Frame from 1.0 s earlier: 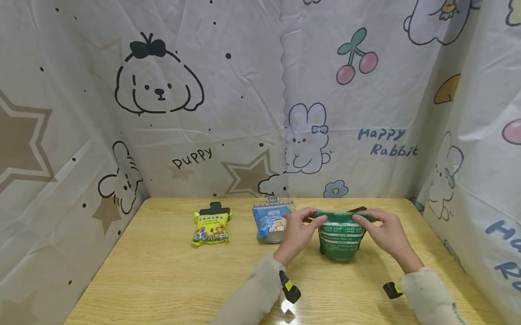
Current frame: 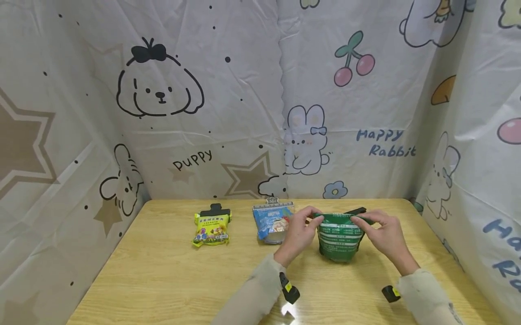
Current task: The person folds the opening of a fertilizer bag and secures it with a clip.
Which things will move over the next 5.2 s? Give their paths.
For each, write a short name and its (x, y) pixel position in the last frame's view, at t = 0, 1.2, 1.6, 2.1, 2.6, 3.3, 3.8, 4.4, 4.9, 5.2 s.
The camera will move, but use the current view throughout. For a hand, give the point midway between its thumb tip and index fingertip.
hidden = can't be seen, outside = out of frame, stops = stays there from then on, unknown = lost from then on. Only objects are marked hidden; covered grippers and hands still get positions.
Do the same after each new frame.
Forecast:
left hand: (316, 213) (333, 213) (332, 214) (330, 216) (328, 220) (324, 218) (320, 218) stops
right hand: (345, 216) (336, 215) (336, 216) (338, 218) (339, 220) (343, 220) (346, 221) (349, 224) (353, 226) (357, 225)

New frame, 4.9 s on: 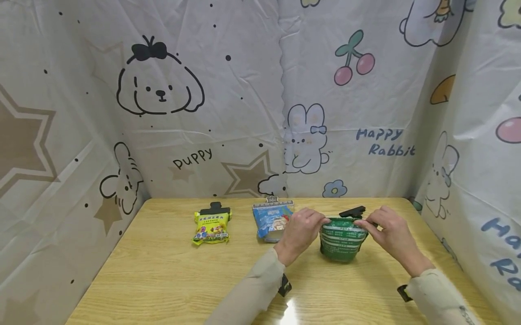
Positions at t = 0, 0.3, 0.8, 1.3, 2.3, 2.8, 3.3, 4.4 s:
left hand: (319, 219) (319, 218) (319, 219) (333, 218) (340, 220) (333, 219) (329, 219) (316, 217)

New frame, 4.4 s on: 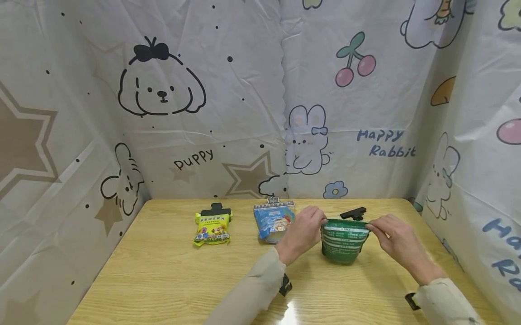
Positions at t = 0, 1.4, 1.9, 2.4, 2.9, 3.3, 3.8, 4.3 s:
right hand: (359, 227) (356, 218) (338, 218) (338, 221) (340, 222) (342, 222) (346, 223) (349, 225)

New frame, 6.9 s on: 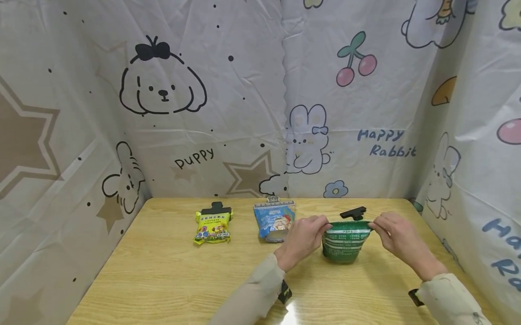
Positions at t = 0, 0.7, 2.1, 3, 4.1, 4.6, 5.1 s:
right hand: (364, 228) (375, 220) (353, 203) (345, 209) (343, 212) (345, 209) (348, 205)

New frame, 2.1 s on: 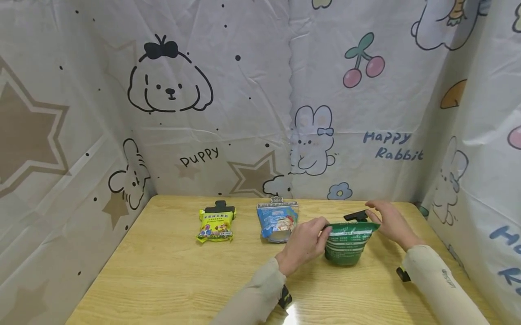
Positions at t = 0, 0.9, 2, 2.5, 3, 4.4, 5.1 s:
black bag clip: (357, 216) (356, 216) (357, 217) (358, 213) (360, 207) (354, 204) (348, 215)
right hand: (357, 206) (349, 211) (347, 215) (349, 211) (352, 207) (352, 204) (344, 212)

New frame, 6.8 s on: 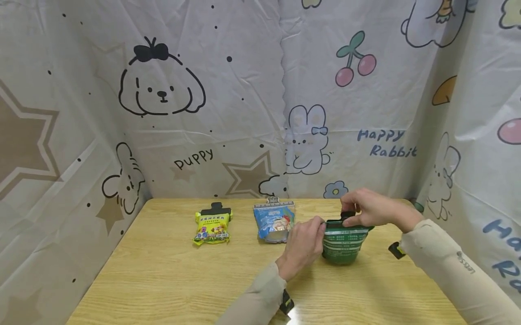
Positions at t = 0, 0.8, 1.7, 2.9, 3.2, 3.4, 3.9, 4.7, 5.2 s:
black bag clip: (344, 221) (346, 220) (348, 219) (349, 218) (347, 218) (347, 217) (347, 215) (343, 211) (341, 207)
left hand: (317, 223) (321, 220) (323, 221) (325, 227) (325, 227) (324, 228) (326, 225) (328, 230) (328, 231)
right hand: (337, 219) (335, 219) (329, 215) (358, 233) (348, 239) (344, 238) (342, 236) (341, 235) (338, 238)

